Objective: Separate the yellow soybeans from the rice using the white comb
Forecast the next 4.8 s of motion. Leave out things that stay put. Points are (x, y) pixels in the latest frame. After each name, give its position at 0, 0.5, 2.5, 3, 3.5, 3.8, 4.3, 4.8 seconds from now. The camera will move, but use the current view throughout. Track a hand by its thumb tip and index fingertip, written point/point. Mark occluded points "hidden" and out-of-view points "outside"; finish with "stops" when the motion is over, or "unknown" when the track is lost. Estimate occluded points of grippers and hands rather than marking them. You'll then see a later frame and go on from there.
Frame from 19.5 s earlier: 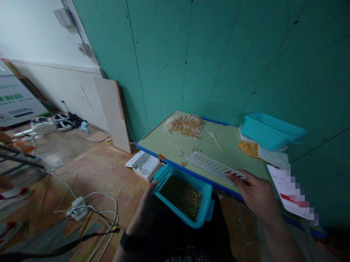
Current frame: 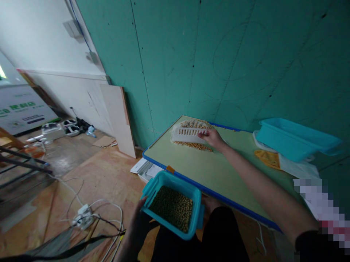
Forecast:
white slotted plastic comb: hidden (193, 140) (189, 164) (211, 153) (203, 152) (196, 148) (189, 149) (188, 151)
teal plastic container with beans: (172, 205) (171, 203) hidden (192, 211) (187, 208) (182, 204) (177, 201) (176, 201)

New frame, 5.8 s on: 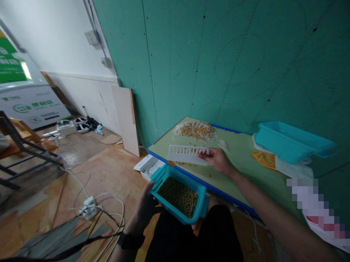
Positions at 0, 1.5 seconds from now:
white slotted plastic comb: (188, 155) (232, 156)
teal plastic container with beans: (179, 194) (190, 203)
left hand: (153, 183)/(160, 186) (167, 188)/(171, 186)
right hand: (196, 155)/(196, 156) (240, 159)/(242, 165)

